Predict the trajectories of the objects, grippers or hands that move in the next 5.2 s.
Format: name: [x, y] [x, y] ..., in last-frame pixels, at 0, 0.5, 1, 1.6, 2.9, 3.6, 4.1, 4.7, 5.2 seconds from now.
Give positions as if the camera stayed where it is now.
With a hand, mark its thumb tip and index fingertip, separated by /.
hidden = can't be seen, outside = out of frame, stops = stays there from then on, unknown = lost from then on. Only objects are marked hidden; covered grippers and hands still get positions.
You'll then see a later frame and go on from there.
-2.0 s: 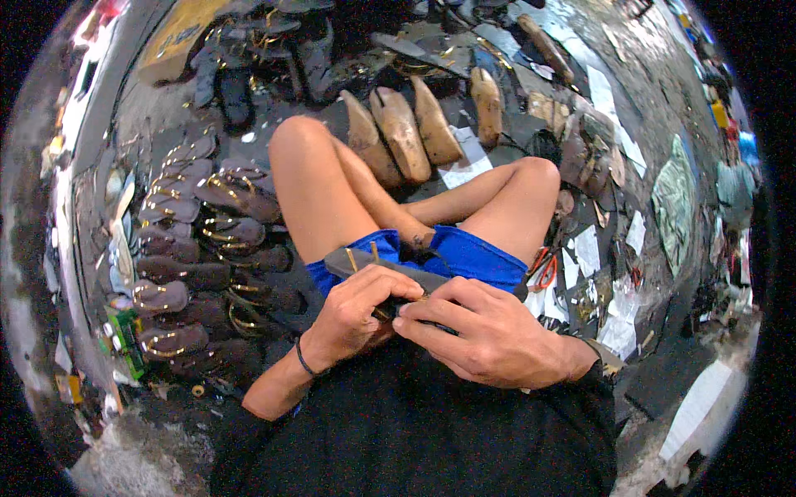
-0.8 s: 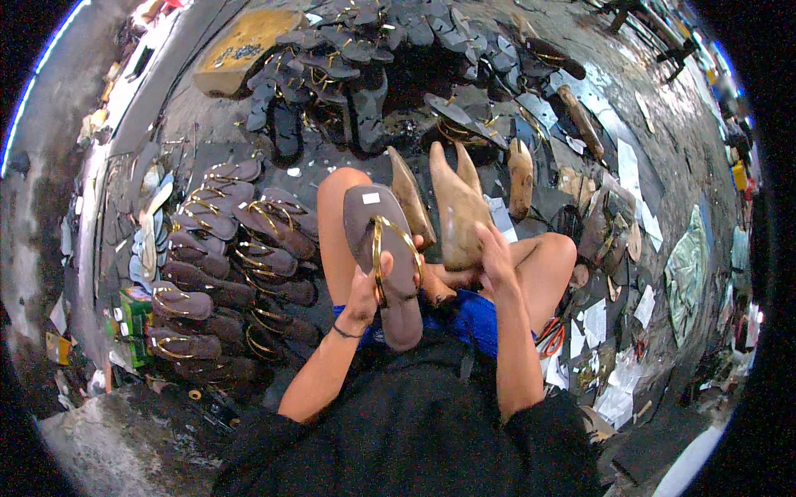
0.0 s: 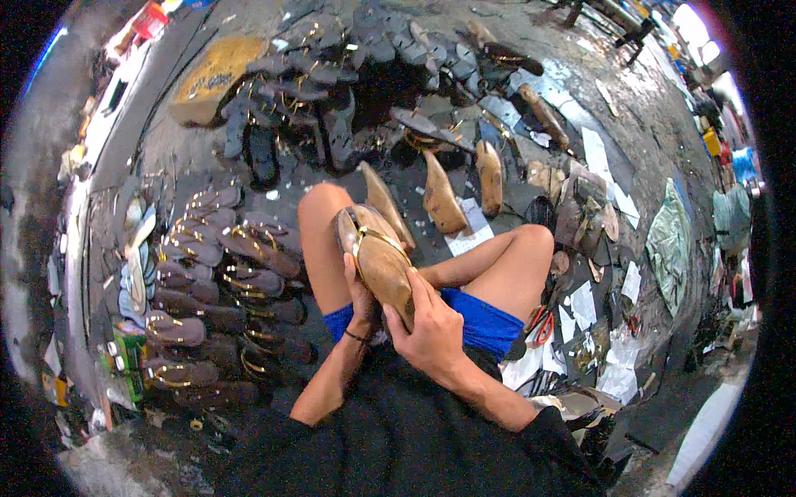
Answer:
brown flip-flop with gold straps: [354, 248] [394, 227] [365, 254] [409, 257] [459, 317] [430, 282] [374, 257] [251, 273] [254, 280]
brown flip-flop with gold straps: [432, 129] [432, 129] [432, 129] [432, 129] [432, 129] [432, 129] [432, 129] [432, 129] [426, 152]
wooden shoe last: [383, 263] [390, 273] [352, 287] [373, 324] [482, 343] [437, 312] [400, 266] [410, 201] [409, 195]
left hand: [340, 249]/[386, 236] [342, 272]/[388, 250] [295, 308]/[353, 269] [296, 422]/[354, 349] [423, 378]/[415, 399] [397, 335]/[392, 296] [360, 279]/[352, 238] [225, 294]/[235, 294] [305, 259]/[292, 238]
right hand: [390, 304]/[417, 265] [402, 308]/[417, 246] [398, 349]/[407, 297] [406, 369]/[387, 367] [542, 380]/[472, 325] [402, 329]/[426, 283] [415, 308]/[425, 261] [419, 223]/[429, 200] [448, 174]/[448, 173]

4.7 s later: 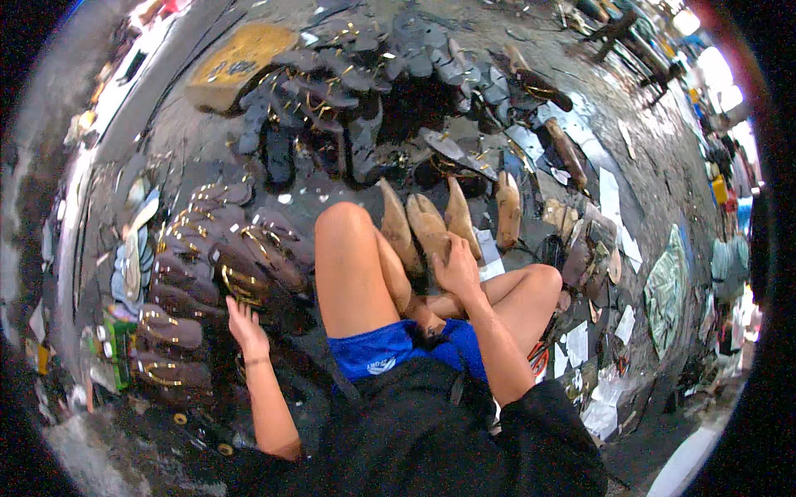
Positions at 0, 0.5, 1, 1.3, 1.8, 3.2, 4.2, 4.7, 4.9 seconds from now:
brown flip-flop with gold straps: [456, 154] [454, 184] [503, 287] [438, 394] [416, 400] [377, 289] [380, 280] [374, 278] [364, 274]
wooden shoe last: [429, 230] [432, 228] [432, 228] [432, 228] [432, 228] [461, 290] [410, 325] [405, 303] [397, 296]
left hand: [225, 299]/[233, 297] [320, 283]/[308, 259] [470, 317]/[483, 252] [408, 406]/[430, 387] [389, 418]/[411, 406] [375, 275]/[390, 269] [353, 286]/[404, 275] stops
right hand: [434, 253]/[446, 230] [472, 210]/[472, 209] [506, 315]/[532, 292] [449, 414]/[450, 383] [442, 436]/[426, 409] [478, 311]/[461, 292] [412, 375]/[441, 331] [413, 358]/[439, 316] [399, 340]/[428, 300]

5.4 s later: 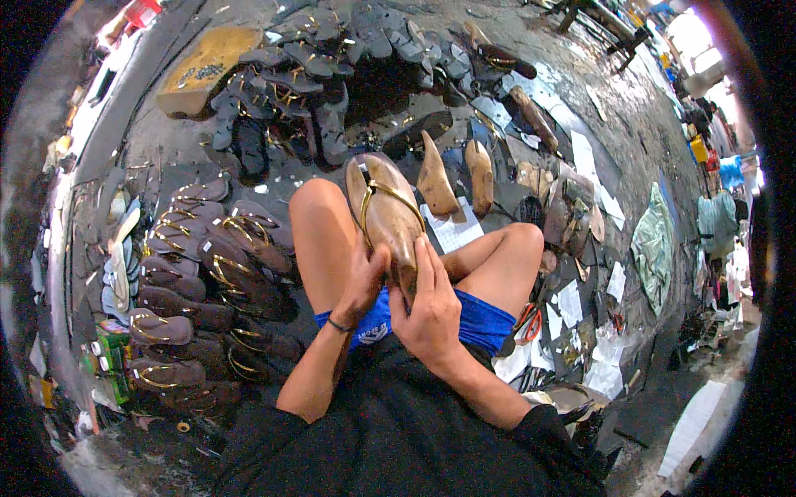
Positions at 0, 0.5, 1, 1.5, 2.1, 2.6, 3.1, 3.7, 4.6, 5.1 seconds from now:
brown flip-flop with gold straps: [371, 205] [381, 238] [392, 285] [389, 277] [388, 259] [455, 318] [478, 288] [422, 280] [217, 283] [219, 323]
wooden shoe last: [389, 224] [355, 261] [358, 323] [340, 338] [421, 275] [484, 340] [489, 352] [424, 315] [418, 223] [404, 198]
left hand: [374, 242]/[384, 222] [297, 271]/[353, 231] [289, 355]/[354, 312] [309, 372]/[343, 306] [430, 331]/[362, 255] [427, 364]/[417, 384] [411, 351]/[435, 346] [390, 332]/[386, 299] [192, 284]/[208, 266] [221, 337]/[210, 347]
right hand: [395, 287]/[422, 241] [392, 347]/[413, 254] [411, 333]/[399, 336] [397, 365]/[383, 379] [448, 368]/[414, 277] [527, 367]/[472, 320] [504, 361]/[474, 296] [396, 329]/[420, 288] [431, 247]/[440, 216] [362, 157]/[380, 141]

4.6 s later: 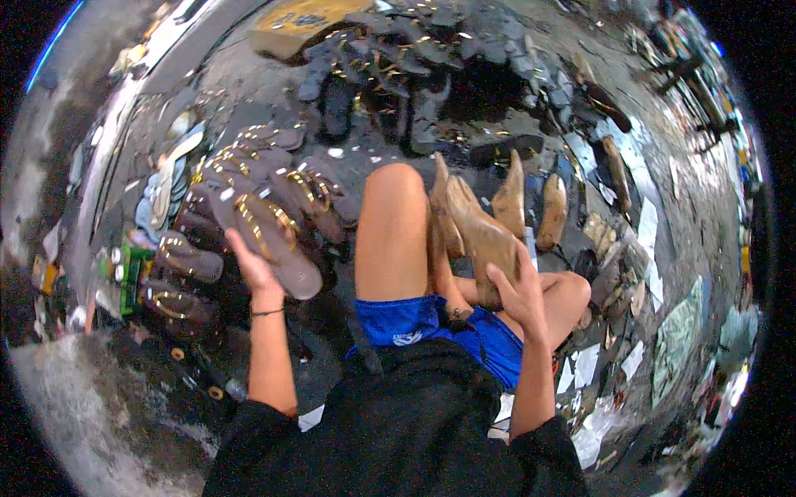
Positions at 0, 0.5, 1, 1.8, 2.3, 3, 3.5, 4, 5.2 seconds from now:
brown flip-flop with gold straps: [264, 236] [250, 272] [258, 266] stops
brown flip-flop with gold straps: [504, 150] [505, 145] [486, 153] [431, 371] [447, 362] [434, 259] [410, 248] [452, 246] [467, 300]
wooden shoe last: [485, 242] [478, 216] stops
wooden shoe last: [552, 211] [552, 211] [552, 211] [552, 211] [552, 211] [505, 297] [435, 275] [467, 266] [403, 346]
left hand: [237, 229]/[258, 215] [248, 287]/[233, 291] [369, 229]/[359, 203] [405, 380]/[421, 367] [416, 375]/[414, 345] [424, 247]/[439, 236] [388, 249]/[439, 249] [446, 276]/[463, 253] [336, 409]/[391, 342]
right hand: [488, 270]/[506, 241] [444, 153]/[465, 143] [488, 203]/[494, 197] [456, 406]/[445, 374] [461, 361]/[455, 327] [533, 341]/[497, 319] [423, 317]/[460, 286] [454, 318]/[489, 275] [436, 387]/[420, 391]

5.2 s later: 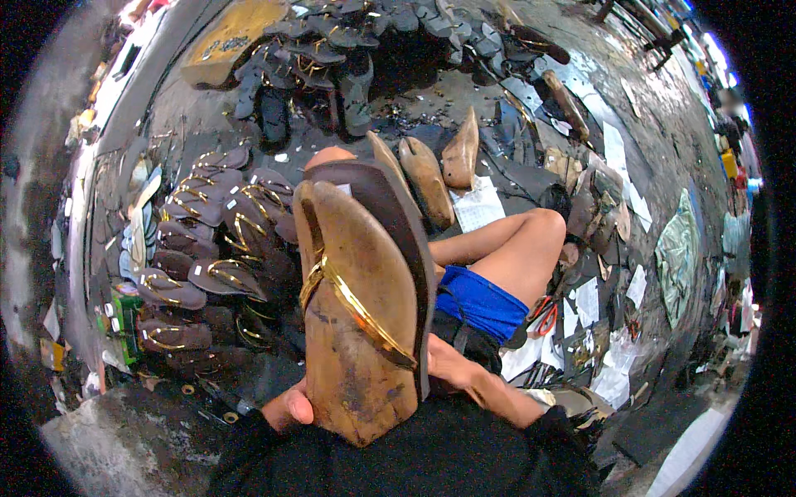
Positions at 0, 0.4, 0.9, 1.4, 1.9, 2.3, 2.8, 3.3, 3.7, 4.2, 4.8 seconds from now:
brown flip-flop with gold straps: [404, 248] [321, 190] [459, 287] [464, 305] [524, 297] [438, 253] [429, 257] [382, 206] [398, 199] [359, 220] hidden
wooden shoe last: [358, 311] [366, 230] [479, 318] [494, 334] [510, 377] [441, 290] [429, 294] [421, 232] [497, 183] [501, 166] [501, 166]
left hand: [307, 387]/[359, 315] [406, 289]/[321, 204] [417, 286]/[404, 294] [432, 345]/[417, 366] [435, 361]/[439, 362] [400, 307]/[393, 267] [390, 299]/[392, 283] [353, 172]/[370, 152] [349, 156]/[413, 150] [362, 240]/[331, 211] [276, 138]/[248, 135]
right hand: [409, 349]/[400, 358] [388, 354]/[415, 258] [520, 337]/[464, 274] [542, 358]/[489, 305] [539, 395]/[496, 259] [406, 303]/[432, 256] [400, 300]/[430, 260] [429, 277]/[443, 243] [489, 202]/[503, 192] [397, 192]/[401, 163] [435, 229]/[440, 212]

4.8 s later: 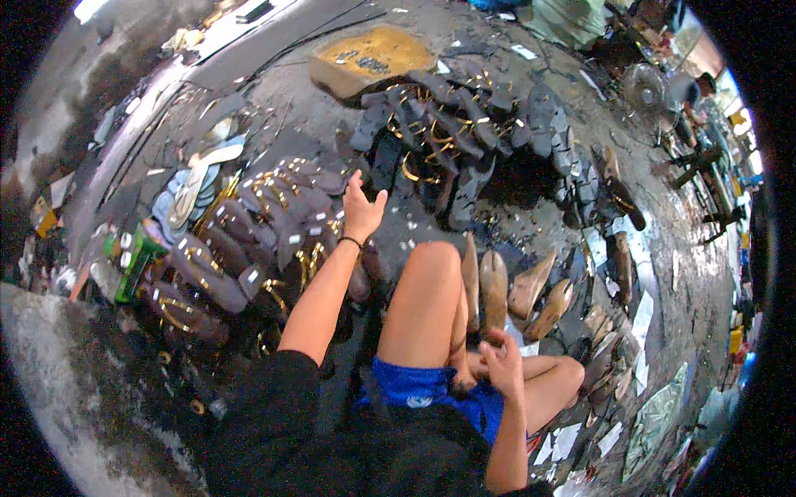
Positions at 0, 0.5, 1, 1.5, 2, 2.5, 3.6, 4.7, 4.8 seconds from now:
wooden shoe last: [530, 287] [530, 287] [530, 287] [530, 287] [530, 287] [530, 287] [548, 312] [458, 362] [467, 367]
brown flip-flop with dark straps: hidden hidden hidden hidden [509, 347] [450, 430] [455, 333] [425, 327] [429, 323]
stack of dark flip-flops: [383, 164] [377, 165] [394, 175] [541, 183] [558, 233] stops
left hand: [381, 193]/[354, 172] [388, 177]/[361, 141] [370, 179]/[342, 166] [532, 229]/[518, 184] [500, 359]/[513, 325] [426, 439]/[454, 428] [468, 334]/[469, 323] [418, 330]/[441, 331] [428, 345]/[447, 341]
right hand: [483, 346]/[492, 332] [510, 373]/[518, 363] [427, 231]/[444, 214] [520, 244]/[524, 236] [506, 394]/[539, 361] [467, 453]/[469, 432] [557, 327]/[546, 312] [444, 392]/[480, 370] [453, 407]/[494, 383]

